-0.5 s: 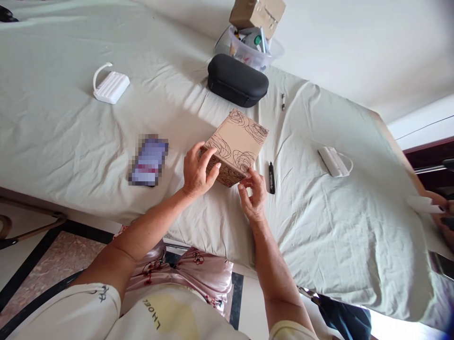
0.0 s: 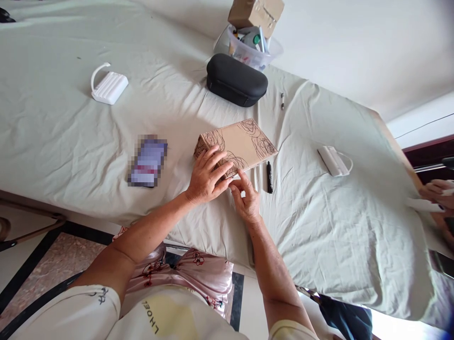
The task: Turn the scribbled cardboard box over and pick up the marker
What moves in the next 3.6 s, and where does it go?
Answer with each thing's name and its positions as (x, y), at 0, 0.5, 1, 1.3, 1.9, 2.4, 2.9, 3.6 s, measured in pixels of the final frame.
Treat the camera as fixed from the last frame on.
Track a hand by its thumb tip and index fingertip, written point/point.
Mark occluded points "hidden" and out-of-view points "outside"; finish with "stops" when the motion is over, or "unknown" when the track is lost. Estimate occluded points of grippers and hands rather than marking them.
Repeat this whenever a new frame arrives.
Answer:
scribbled cardboard box: (236, 149) (237, 151) (237, 150) (236, 148) (238, 148) (246, 148) (246, 145) (241, 152)
left hand: (230, 179)/(233, 163) (209, 165)/(221, 164) (207, 160)/(209, 141) (208, 159)/(203, 142) (211, 158)/(204, 146) (209, 159)/(208, 148) (213, 163)/(216, 149) (217, 164)/(219, 149)
right hand: (232, 186)/(235, 168) (260, 177)/(265, 165) (263, 176)/(270, 169) (249, 177)/(254, 179) (249, 181)/(253, 179) (273, 181)/(279, 173) (267, 182)/(271, 173) (265, 180)/(278, 166)

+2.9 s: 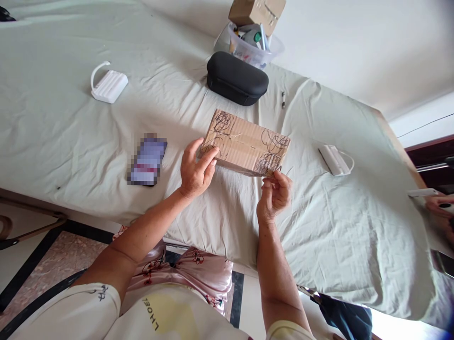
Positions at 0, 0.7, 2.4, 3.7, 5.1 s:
scribbled cardboard box: (245, 144) (241, 150) (235, 141) (236, 153) (234, 148)
left hand: (213, 161)/(216, 148) (217, 163)/(219, 147) (216, 162)/(216, 141) (206, 154)/(207, 146) (209, 159)/(214, 150)
right hand: (267, 181)/(271, 171) (265, 179)/(278, 165) (237, 183)/(245, 167) (269, 178)/(269, 172) (260, 176)/(266, 173)

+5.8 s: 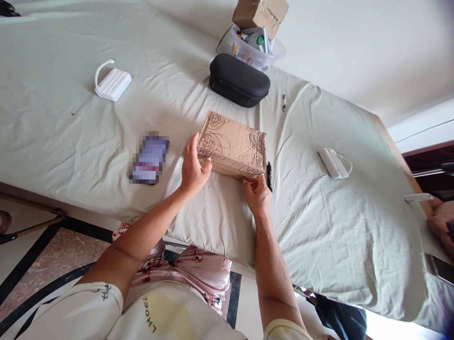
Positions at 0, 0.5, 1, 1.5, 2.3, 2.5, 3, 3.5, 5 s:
scribbled cardboard box: (233, 145) (236, 147) (243, 151) (242, 144) (237, 139) (239, 137) (237, 138) (236, 140) (246, 137)
left hand: (208, 156)/(197, 134) (208, 155)/(204, 146) (213, 156)/(206, 141) (216, 160)/(214, 142) (237, 183)/(241, 168) (231, 179)/(239, 167) (223, 172)/(229, 163) (217, 171)/(218, 150) unknown
right hand: (244, 181)/(251, 184) (249, 180)/(252, 181) (265, 177)/(273, 171) (265, 185)/(268, 178) (241, 189)/(238, 176) (249, 183)/(252, 170) (262, 176)/(261, 167) (251, 177)/(249, 172) (261, 176)/(264, 173)

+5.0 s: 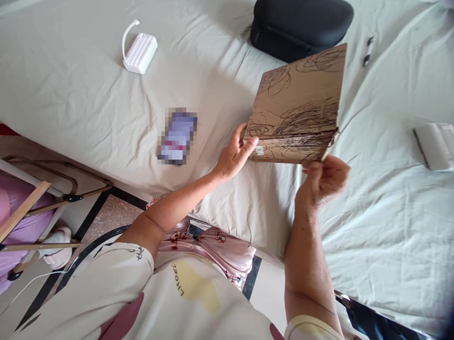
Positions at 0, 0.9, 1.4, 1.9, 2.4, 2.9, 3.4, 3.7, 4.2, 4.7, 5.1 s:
scribbled cardboard box: (298, 109) (295, 110) (297, 109) (296, 113) (294, 121) (290, 120) (287, 116) (303, 116) (307, 113) (302, 113) (301, 117)
right hand: (314, 162)/(317, 158) (278, 163)/(285, 159) (273, 167)/(282, 159) (287, 168)/(313, 152) (289, 165)/(299, 157) (270, 168)/(298, 147) (283, 164)/(299, 146) (308, 166)/(316, 159) (312, 166)/(331, 159) (273, 163)/(281, 165) (274, 166)/(279, 170)

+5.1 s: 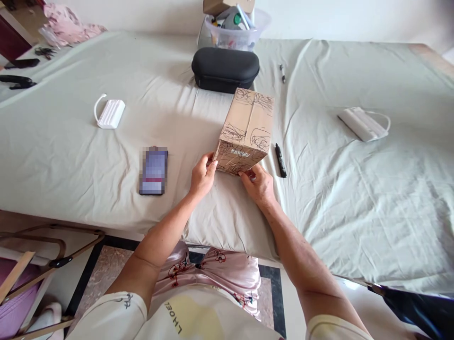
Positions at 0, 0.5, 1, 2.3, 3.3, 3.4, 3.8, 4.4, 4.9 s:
scribbled cardboard box: (245, 132) (239, 132) (244, 140) (241, 139) (242, 138) (241, 138) (246, 139) (244, 145) (246, 144)
left hand: (218, 158)/(217, 154) (212, 161)/(212, 160) (204, 150)/(202, 157) (194, 146)/(204, 150) (212, 167)/(202, 153) (212, 166)/(202, 153) (215, 157)/(197, 143) (209, 159)/(201, 146) (217, 166)/(203, 141)
right hand: (242, 174)/(247, 176) (244, 172)/(246, 175) (228, 182)/(235, 177) (281, 162)/(280, 160) (251, 175)/(262, 170) (251, 174)/(261, 170) (264, 167)/(284, 150) (282, 167)/(283, 159) (283, 167)/(286, 156)

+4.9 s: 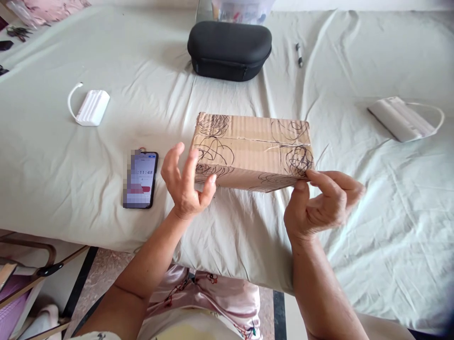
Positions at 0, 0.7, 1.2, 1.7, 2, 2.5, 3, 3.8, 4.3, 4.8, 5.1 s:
scribbled cardboard box: (252, 151) (254, 150) (239, 151) (225, 141) (226, 136) (228, 140) (233, 135) (233, 134) (238, 139) (242, 141) (242, 141)
left hand: (213, 179)/(193, 148) (223, 173)/(235, 157) (216, 171)/(203, 146) (238, 190)/(214, 153) (233, 187)/(225, 159) (226, 182)/(219, 157) (213, 174)/(203, 147) (215, 173)/(199, 144) (220, 176)/(219, 149) (225, 179)/(221, 154) (226, 178)/(221, 154)
right hand: (300, 181)/(307, 168) (291, 173)/(289, 159) (261, 188)/(270, 187) (251, 195)/(247, 187) (234, 205)/(231, 189) (265, 180)/(281, 156) (246, 185)/(245, 183) (265, 172)/(262, 163) (263, 176)/(271, 146) (266, 175)/(270, 156) (262, 172)/(269, 157)

